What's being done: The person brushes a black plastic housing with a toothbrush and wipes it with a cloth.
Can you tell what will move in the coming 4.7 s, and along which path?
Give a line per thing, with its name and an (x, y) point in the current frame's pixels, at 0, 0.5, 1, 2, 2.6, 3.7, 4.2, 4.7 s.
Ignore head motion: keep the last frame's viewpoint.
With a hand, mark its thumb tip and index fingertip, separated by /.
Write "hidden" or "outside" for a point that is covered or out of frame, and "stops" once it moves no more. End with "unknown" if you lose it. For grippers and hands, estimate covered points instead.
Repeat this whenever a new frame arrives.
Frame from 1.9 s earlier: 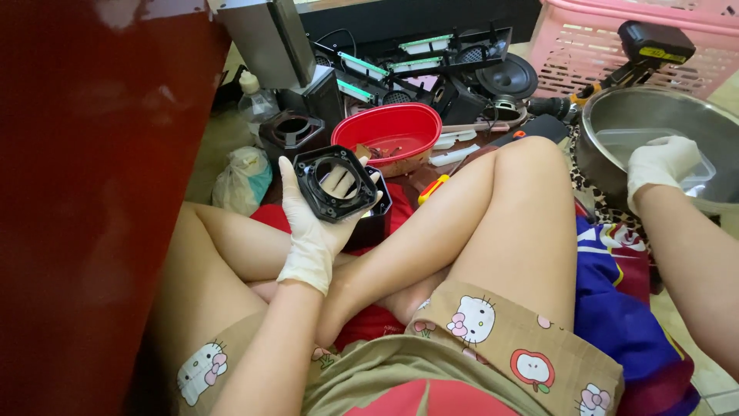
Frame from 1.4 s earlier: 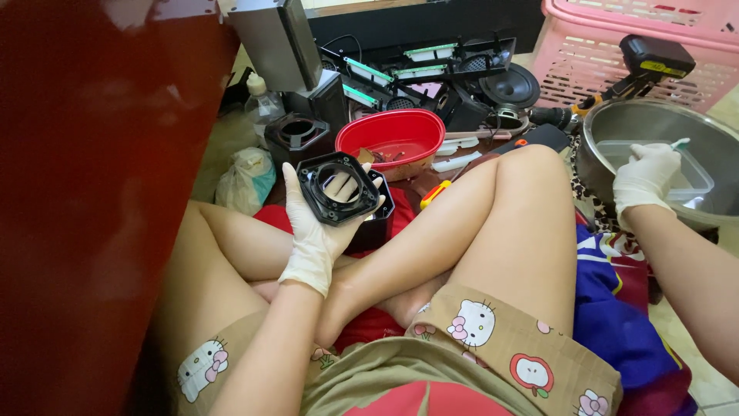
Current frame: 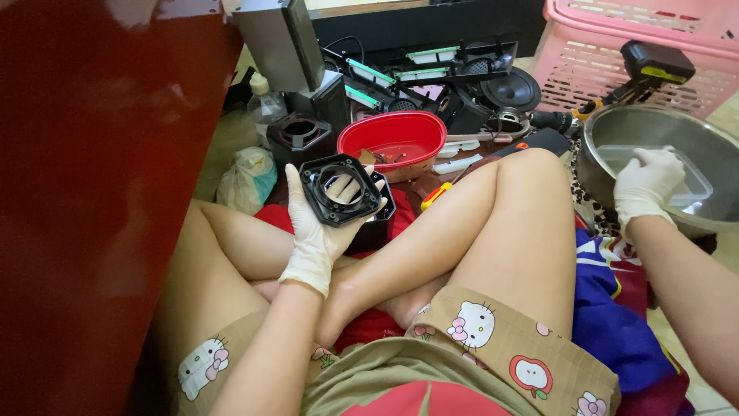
black square plastic housing frame with round opening: (341, 191) (339, 192) (354, 203) (359, 220) stops
white and teal toothbrush: (667, 151) (487, 127) (407, 140) (402, 168) (403, 168) (407, 167) (403, 167) (397, 168)
left hand: (288, 168)/(357, 163) (288, 168)/(347, 163) (290, 161)/(364, 166) (312, 180)/(372, 188) stops
right hand: (638, 165)/(633, 151) (565, 103)/(559, 100) (467, 101)/(457, 95) (415, 148)/(421, 147) (412, 151)/(412, 147) (418, 149)/(410, 138) (411, 150)/(403, 139) (404, 150)/(398, 143)

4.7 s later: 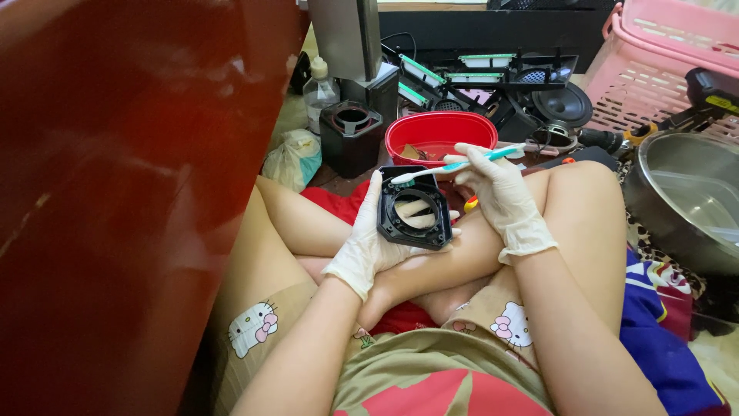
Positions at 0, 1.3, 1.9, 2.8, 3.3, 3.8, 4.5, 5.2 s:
white and teal toothbrush: (457, 164) (461, 168) (468, 172) stops
right hand: (469, 147)/(460, 140) (455, 161)/(453, 153) (449, 167)/(444, 171) (446, 165)/(439, 177) (451, 169)/(448, 170) (444, 170)/(439, 176) (443, 170)/(440, 173) (444, 171)/(444, 172)

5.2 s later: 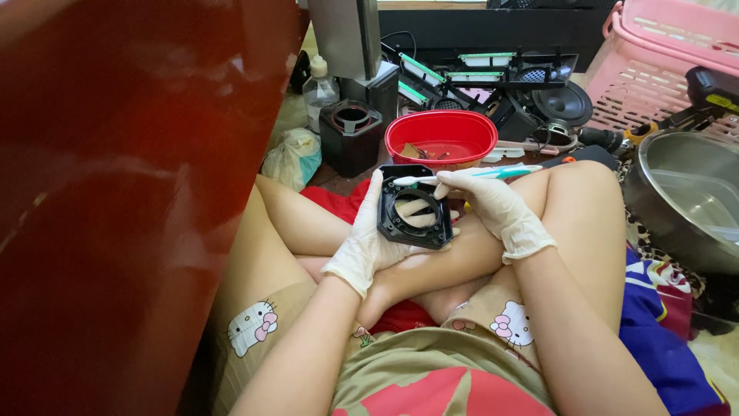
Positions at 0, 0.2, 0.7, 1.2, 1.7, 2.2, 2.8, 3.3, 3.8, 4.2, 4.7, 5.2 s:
white and teal toothbrush: (468, 174) (475, 175) (467, 175) (473, 172) (475, 191) (472, 192) (472, 191) (490, 183) (462, 196) (465, 193) (465, 197) (466, 200)
right hand: (443, 172)/(443, 173) (447, 171)/(449, 185) (442, 173)/(441, 174) (448, 170)/(445, 160) (449, 186)/(442, 175) (443, 186)/(435, 180) (443, 184)/(435, 178) (465, 171)/(459, 163) (419, 192)/(420, 186) (431, 184)/(429, 183) (425, 188)/(424, 186) (429, 189)/(426, 192)

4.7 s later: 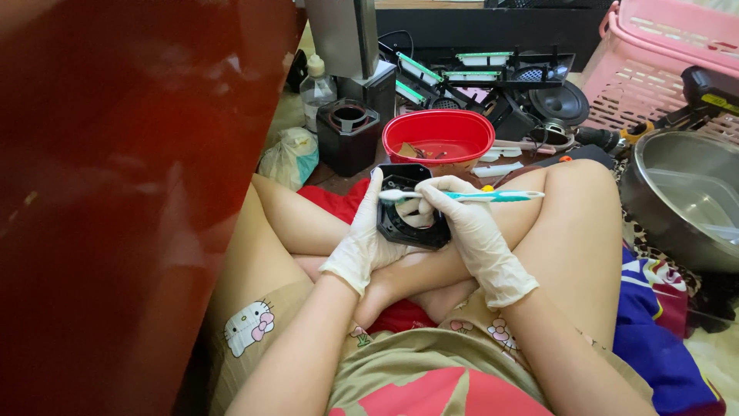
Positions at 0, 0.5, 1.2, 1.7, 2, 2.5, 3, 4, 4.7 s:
black square plastic housing frame with round opening: (412, 213) (413, 213) (415, 202) (376, 178) (406, 196) stops
white and teal toothbrush: (462, 196) (463, 199) (489, 200) (490, 195) (503, 179) (485, 181) (475, 188) stops
left hand: (373, 169)/(416, 190) (373, 168)/(416, 189) (361, 154)/(427, 172) (403, 192)/(349, 147) (431, 216)/(376, 156) (445, 234)/(397, 185) (431, 228)/(382, 188) stops
right hand: (422, 188)/(421, 186) (426, 189)/(423, 191) (463, 181)/(457, 156) (500, 177)/(476, 180) (506, 165)/(507, 168) (487, 167)/(478, 176) (465, 183)/(466, 170) (461, 185)/(465, 171) (469, 183)/(469, 169)

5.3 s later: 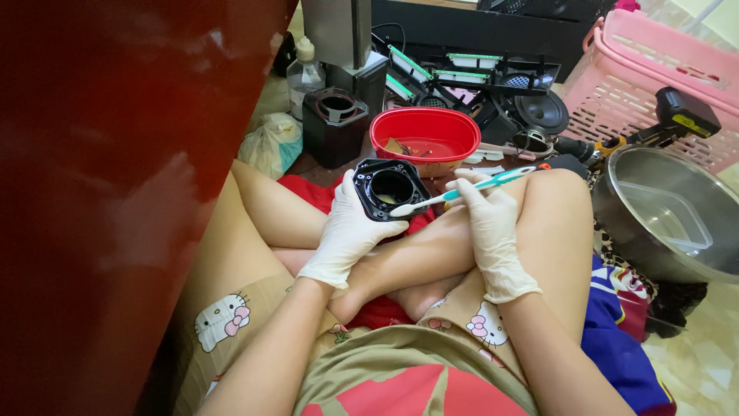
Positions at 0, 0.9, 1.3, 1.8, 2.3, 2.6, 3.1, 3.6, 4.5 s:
right hand: (460, 184)/(458, 172) (467, 182)/(462, 171) (474, 178)/(465, 167) (471, 181)/(462, 170) (468, 181)/(461, 171) (469, 181)/(463, 170) (462, 174)/(464, 175) (469, 175)/(459, 181) (447, 180)/(447, 193)

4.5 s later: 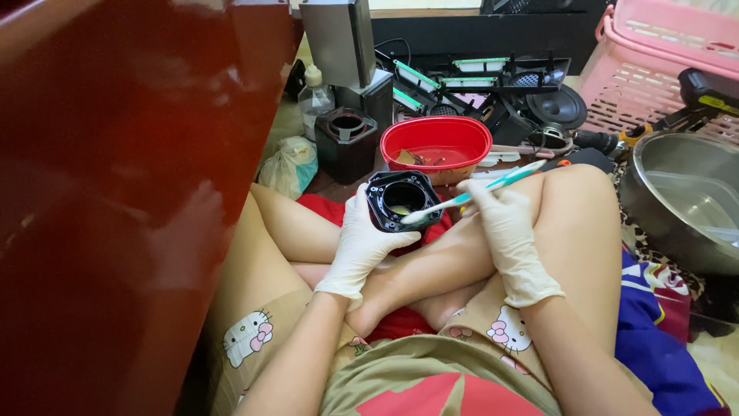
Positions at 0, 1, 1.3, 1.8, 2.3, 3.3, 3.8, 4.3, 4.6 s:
black square plastic housing frame with round opening: (403, 202) (403, 201) (403, 200) (403, 202) (404, 200) (404, 202) (404, 200) (392, 201) (364, 193)
white and teal toothbrush: (475, 192) (474, 192) (471, 193) (474, 195) (481, 191) (471, 194) (485, 189) (500, 178) (488, 175)
left hand: (437, 238)/(391, 192) (439, 233)/(394, 190) (437, 232)/(394, 191) (435, 236)/(395, 194) (435, 235)/(394, 192) (436, 233)/(396, 192) (435, 236)/(394, 189) (403, 211)/(378, 170) (314, 164)/(367, 162)
right hand: (458, 185)/(460, 197) (459, 185)/(459, 198) (467, 185)/(456, 190) (466, 190)/(457, 195) (473, 183)/(464, 184) (467, 188)/(458, 193) (480, 179)/(472, 189) (516, 166)/(495, 161) (510, 172)/(494, 160)

